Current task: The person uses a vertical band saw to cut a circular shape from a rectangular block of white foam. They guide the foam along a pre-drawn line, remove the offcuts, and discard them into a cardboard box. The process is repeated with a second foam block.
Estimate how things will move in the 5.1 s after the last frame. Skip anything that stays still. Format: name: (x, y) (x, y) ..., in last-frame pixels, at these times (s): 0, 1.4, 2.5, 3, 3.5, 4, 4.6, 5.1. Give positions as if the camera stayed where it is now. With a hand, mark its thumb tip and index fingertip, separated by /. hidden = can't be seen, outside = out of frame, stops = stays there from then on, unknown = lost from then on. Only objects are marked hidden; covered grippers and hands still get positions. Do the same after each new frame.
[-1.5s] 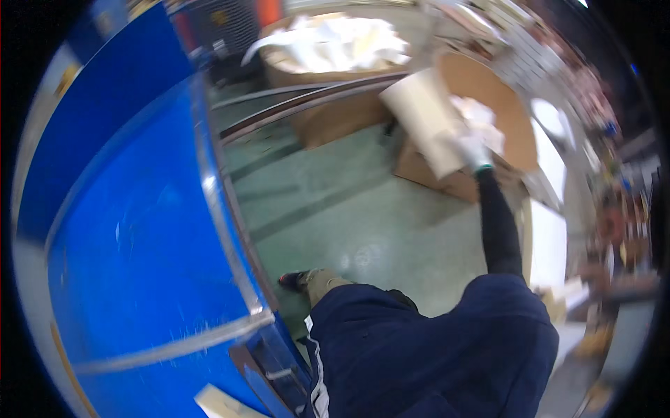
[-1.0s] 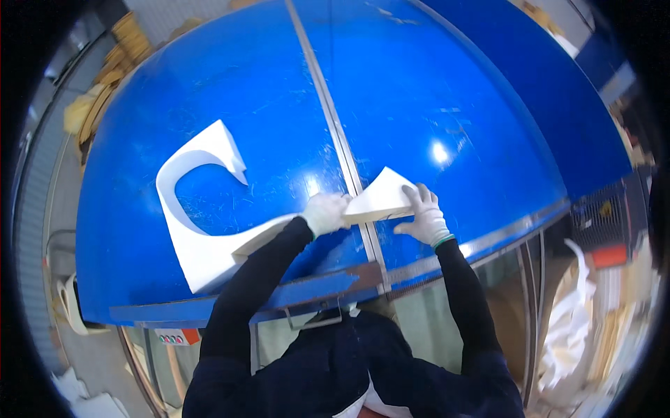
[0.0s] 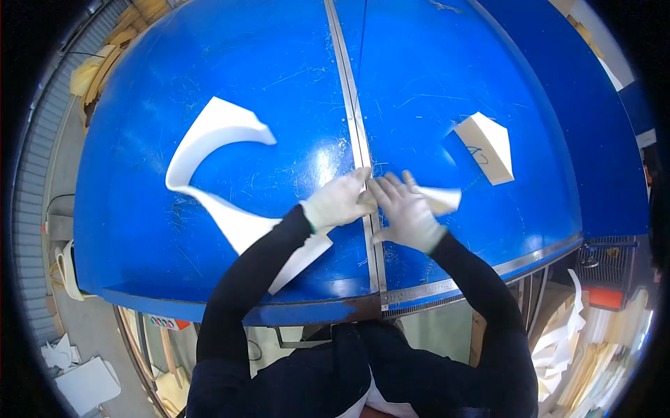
long curved foam offcut: (230, 219) (260, 172) (237, 235) (257, 162) (324, 199) (321, 111) (357, 156) (478, 162)
narrow curved foam strip: (431, 200) (503, 172) (503, 172) (503, 172) (503, 172) (503, 172) (503, 172) (505, 154)
long yellowish foam wedge: hidden hidden (438, 150) (411, 113) (445, 184) (445, 184) (569, 193) (520, 235)
foam piece with red stripe: hidden hidden hidden hidden hidden (376, 105) (575, 117) (516, 173)
left hand: (358, 205)/(355, 176) (302, 189)/(297, 173) (358, 189)/(348, 162) (268, 147)/(255, 142) (290, 194)/(301, 152) (290, 116)/(282, 112) (347, 197)/(353, 189) (482, 195)/(477, 194)
right hand: (379, 226)/(381, 180) (393, 174)/(416, 170) (391, 188)/(395, 143) (400, 91)/(416, 87) (389, 218)/(389, 202) (402, 108)/(405, 105) (575, 185)/(578, 168) (529, 228)/(526, 209)

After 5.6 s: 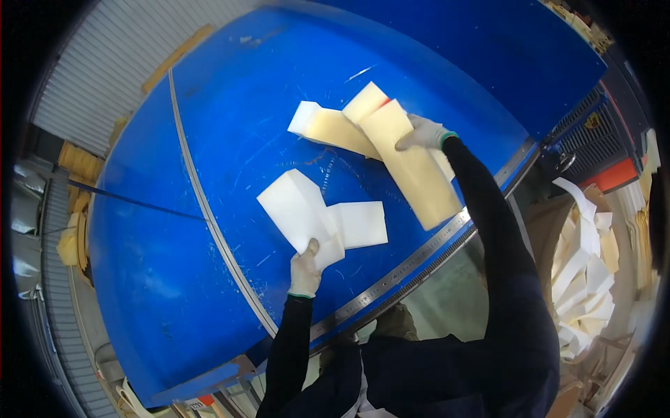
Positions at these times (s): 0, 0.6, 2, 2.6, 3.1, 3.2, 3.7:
long curved foam offcut: (299, 214) (381, 257) hidden hidden hidden hidden hidden
small foam wedge with pen marking: (444, 164) (498, 358) hidden hidden hidden hidden hidden
narrow curved foam strip: (335, 127) (541, 349) outside hidden hidden hidden hidden
small squarish white foam chunk: (359, 224) (436, 274) hidden hidden hidden hidden hidden
long yellowish foam wedge: (414, 167) (452, 380) outside hidden hidden hidden hidden
foam piece with red stripe: (367, 106) (534, 377) outside hidden hidden hidden hidden
left hand: (311, 240)/(318, 239) (383, 294)/(389, 284) outside outside outside outside outside
right hand: (396, 148)/(392, 135) (492, 392)/(496, 381) outside outside outside outside outside

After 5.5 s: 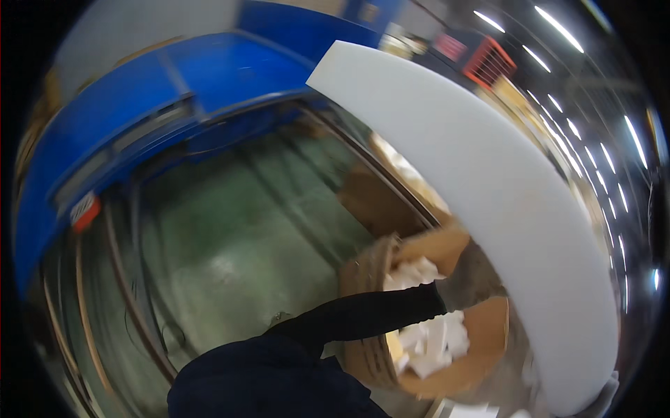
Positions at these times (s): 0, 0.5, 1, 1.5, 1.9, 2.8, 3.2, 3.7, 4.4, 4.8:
large white foam block with drawn circle: (502, 193) (253, 53) (234, 84) (248, 87) (238, 77) (228, 100) (215, 88) (210, 84) (207, 78) (206, 78)
left hand: (481, 230)/(512, 235) (265, 67)/(275, 62) (145, 130)/(134, 133) (150, 118)/(146, 125) (147, 123)/(143, 128) (154, 118)/(150, 122) (176, 94)/(174, 107) (170, 96)/(170, 101) (168, 90)/(169, 94) (168, 90)/(169, 93)
right hand: (564, 392)/(600, 376) (370, 100)/(369, 80) (307, 89)/(304, 75) (326, 84)/(323, 69) (310, 72)/(305, 60) (283, 94)/(287, 103) (271, 88)/(271, 97) (254, 81)/(257, 90) (248, 73)/(249, 83) (248, 73)/(249, 82)

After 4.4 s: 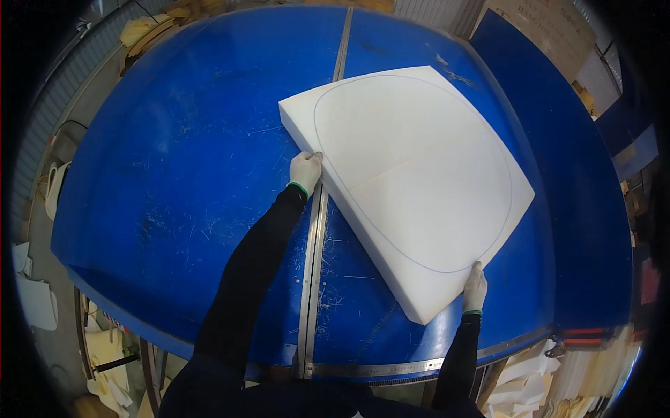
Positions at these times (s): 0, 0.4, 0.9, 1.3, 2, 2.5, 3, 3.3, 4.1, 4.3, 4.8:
large white foam block with drawn circle: (412, 183) (410, 181) (410, 179) (410, 173) (413, 158) (411, 151) (409, 145) (415, 146) (419, 147) (418, 149) (421, 155)
left hand: (319, 154)/(320, 162) (317, 154)/(318, 163) (319, 158)/(321, 167) (326, 160)/(327, 170) (354, 163)/(354, 171) (364, 163)/(364, 168) (368, 158)/(368, 165) (370, 160)/(333, 159) (368, 157)/(332, 147) (364, 157)/(331, 147) (363, 156)/(329, 144)
right hand: (480, 262)/(467, 269) (481, 259)/(468, 268) (486, 259)/(475, 266) (495, 245)/(485, 256) (511, 219)/(505, 227) (514, 204)/(513, 211) (514, 194)/(513, 202) (518, 203)/(517, 197) (515, 203)/(515, 215) (514, 204)/(513, 217) (515, 216)/(512, 229)

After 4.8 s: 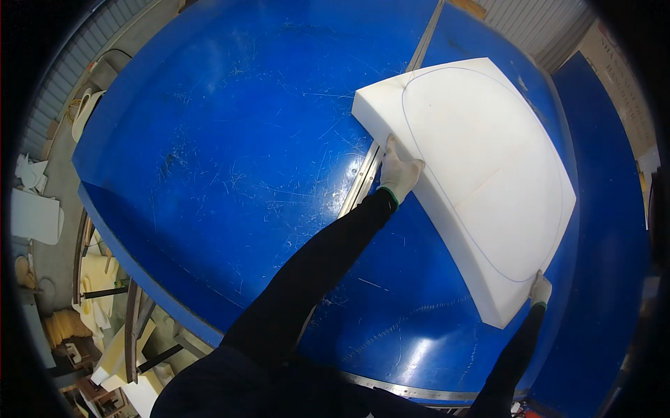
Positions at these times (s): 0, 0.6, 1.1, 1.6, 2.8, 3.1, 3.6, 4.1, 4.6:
large white foam block with drawn circle: (476, 178) (475, 188) (473, 199) (468, 208) (464, 216) stops
left hand: (421, 161)/(389, 137) (408, 156)/(380, 133) (399, 149)/(371, 139) (389, 136)/(363, 130) (398, 186)/(388, 188) (394, 182)/(385, 185) (392, 176)/(381, 178) (389, 169)/(377, 170) (387, 155)/(374, 157)
right hand: (541, 269)/(533, 281) (529, 288)/(520, 303) (511, 310)/(498, 322) (487, 326)/(471, 339) (517, 300)/(505, 308) (514, 304)/(501, 311) (505, 312)/(491, 320) (495, 320)/(480, 329) (485, 326)/(468, 335)

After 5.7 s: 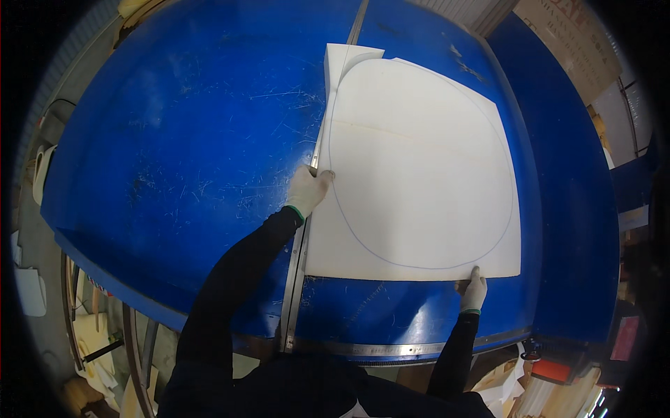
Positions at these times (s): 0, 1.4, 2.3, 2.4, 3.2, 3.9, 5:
left hand: (331, 174)/(316, 177) (326, 140)/(311, 141) (341, 230)/(338, 231) (341, 230)/(337, 231) (341, 219)/(338, 221) (339, 204)/(338, 212) (328, 175)/(327, 186)
right hand: (479, 266)/(470, 272) (466, 262)/(456, 270) (511, 254)/(504, 261) (512, 254)/(504, 261) (511, 251)/(504, 259) (510, 252)/(503, 260) (501, 263)/(492, 271)

